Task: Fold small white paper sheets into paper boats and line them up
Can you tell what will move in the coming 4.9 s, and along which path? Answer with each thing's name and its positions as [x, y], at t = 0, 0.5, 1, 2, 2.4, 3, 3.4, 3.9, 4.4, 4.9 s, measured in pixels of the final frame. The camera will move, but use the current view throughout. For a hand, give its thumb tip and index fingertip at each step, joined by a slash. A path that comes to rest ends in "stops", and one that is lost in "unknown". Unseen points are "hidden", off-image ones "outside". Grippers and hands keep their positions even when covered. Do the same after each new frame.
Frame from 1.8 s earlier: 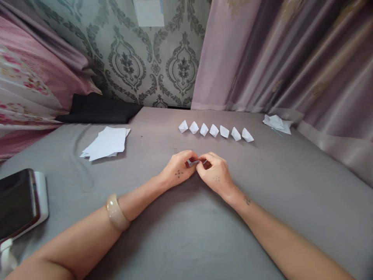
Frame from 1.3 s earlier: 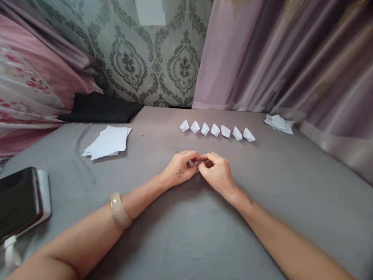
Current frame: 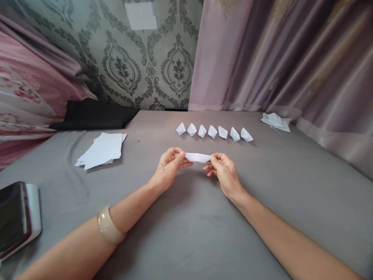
left hand: [187, 152]/[183, 155] [188, 158]/[185, 160] [194, 159]/[192, 161] [191, 157]/[189, 163] [195, 158]/[193, 166] [196, 164]/[195, 167] [197, 163]/[195, 168] [198, 165]/[195, 170] [193, 160]/[189, 171] [194, 157]/[193, 159]
right hand: [210, 156]/[211, 157] [202, 158]/[199, 162] [202, 157]/[199, 166] [196, 164]/[195, 171] [198, 163]/[198, 168] [198, 162]/[198, 172] [199, 161]/[201, 173] [198, 166]/[198, 169] [198, 169]/[201, 176] [199, 168]/[193, 172]

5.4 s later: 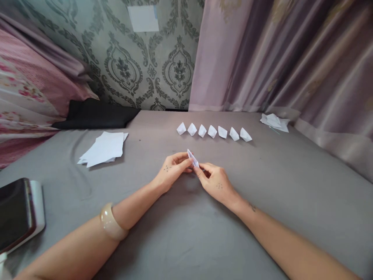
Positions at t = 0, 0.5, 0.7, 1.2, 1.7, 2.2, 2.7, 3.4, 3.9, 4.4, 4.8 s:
white paper boat: [194, 159] [194, 170] [194, 172] [197, 173] [199, 176] [193, 165] stops
left hand: [196, 159]/[196, 156] [192, 164]/[195, 160] [194, 163]/[194, 166] [196, 167]/[197, 173] [198, 167]/[199, 171] [186, 158]/[188, 157] [184, 159]/[186, 157] [188, 163]/[189, 167] stops
right hand: [196, 168]/[191, 168] [196, 170]/[193, 175] [196, 171]/[194, 177] [197, 166]/[197, 165] [198, 165]/[195, 165] [197, 163]/[191, 168] [194, 168]/[190, 167] [201, 164]/[197, 164] stops

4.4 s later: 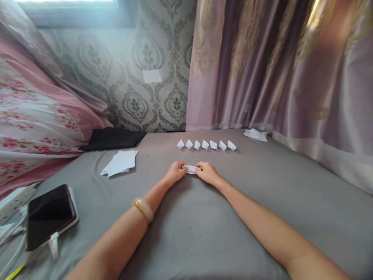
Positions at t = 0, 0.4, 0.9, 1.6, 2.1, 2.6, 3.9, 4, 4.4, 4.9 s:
white paper boat: [191, 170] [191, 170] [191, 172] [192, 171] [192, 174] [191, 174] [191, 175] [190, 173] [185, 167] [168, 150]
left hand: [186, 170]/[188, 172] [186, 170]/[189, 172] [188, 166]/[190, 166] [190, 170]/[191, 172] [189, 172]/[188, 177] [189, 170]/[187, 177] [188, 175]/[186, 178] [187, 173]/[186, 176] [182, 163]/[181, 168] [159, 154]/[163, 158]
right hand: [196, 170]/[193, 169] [197, 172]/[193, 169] [194, 174]/[191, 176] [191, 168]/[190, 172] [193, 172]/[192, 175] [192, 172]/[191, 177] [193, 177]/[193, 176] [193, 172]/[194, 172] [188, 175]/[186, 177] [171, 157]/[170, 159]

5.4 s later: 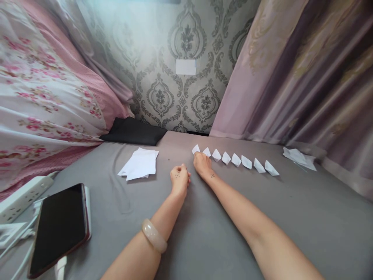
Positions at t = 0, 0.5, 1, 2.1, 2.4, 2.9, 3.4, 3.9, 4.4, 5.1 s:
white paper sheet: [142, 163] [142, 163] [142, 163] [142, 163] [146, 160] [142, 160] [143, 159] [175, 159] [201, 190] [220, 203]
left hand: [183, 165]/[187, 168] [185, 167]/[187, 169] [191, 173]/[192, 175] [164, 172]/[167, 164] [152, 175]/[152, 161] [154, 172]/[150, 164] [148, 167]/[149, 163] [176, 176]/[178, 168] [213, 210]/[211, 205] [204, 216]/[209, 205]
right hand: [197, 156]/[194, 157] [199, 180]/[198, 176] [208, 216]/[202, 199] [210, 215]/[202, 200] [210, 214]/[202, 200] [211, 216]/[203, 201] [210, 216]/[204, 201] [211, 216]/[204, 203] [216, 211]/[210, 199] [243, 221]/[231, 220]

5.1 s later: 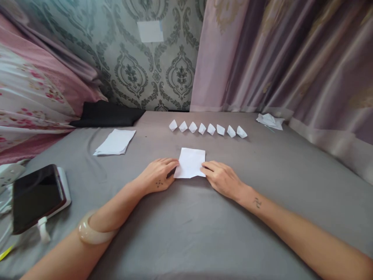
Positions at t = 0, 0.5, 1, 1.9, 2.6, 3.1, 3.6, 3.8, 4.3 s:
white paper sheet: [191, 163] [201, 175] [202, 165] [200, 165] [198, 165] [200, 165] [203, 153] [207, 161] [206, 166]
left hand: [175, 174]/[181, 166] [185, 178]/[193, 175] [190, 172]/[188, 176] [190, 168]/[186, 168] [186, 171]/[196, 167] [194, 176]/[192, 168] [191, 155]/[193, 159] [196, 161]/[196, 162] [192, 170]/[201, 167]
right hand: [208, 173]/[200, 174] [221, 184]/[208, 177] [213, 173]/[208, 176] [211, 170]/[215, 171] [214, 174]/[200, 163] [213, 170]/[207, 161] [213, 163]/[215, 148] [211, 161]/[208, 161] [210, 162]/[206, 163]

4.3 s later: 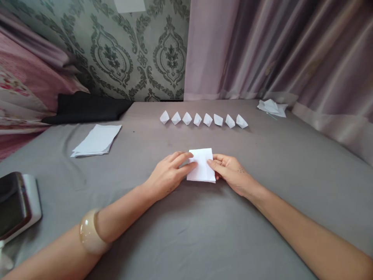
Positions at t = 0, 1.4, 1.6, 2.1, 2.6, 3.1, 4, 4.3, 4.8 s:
white paper sheet: [201, 166] [197, 161] stops
left hand: [185, 169]/[197, 165] [189, 162]/[187, 171] [190, 162]/[186, 170] [188, 161]/[184, 170] [189, 162]/[184, 169] [189, 161]/[191, 165] [179, 173]/[192, 174] [180, 175]/[192, 173] [179, 175]/[188, 178]
right hand: [206, 160]/[202, 160] [205, 160]/[208, 169] [204, 161]/[209, 169] [204, 161]/[209, 168] [204, 161]/[210, 169] [205, 162]/[210, 167] [194, 182]/[190, 167] [200, 181]/[201, 171] [205, 174]/[208, 175]

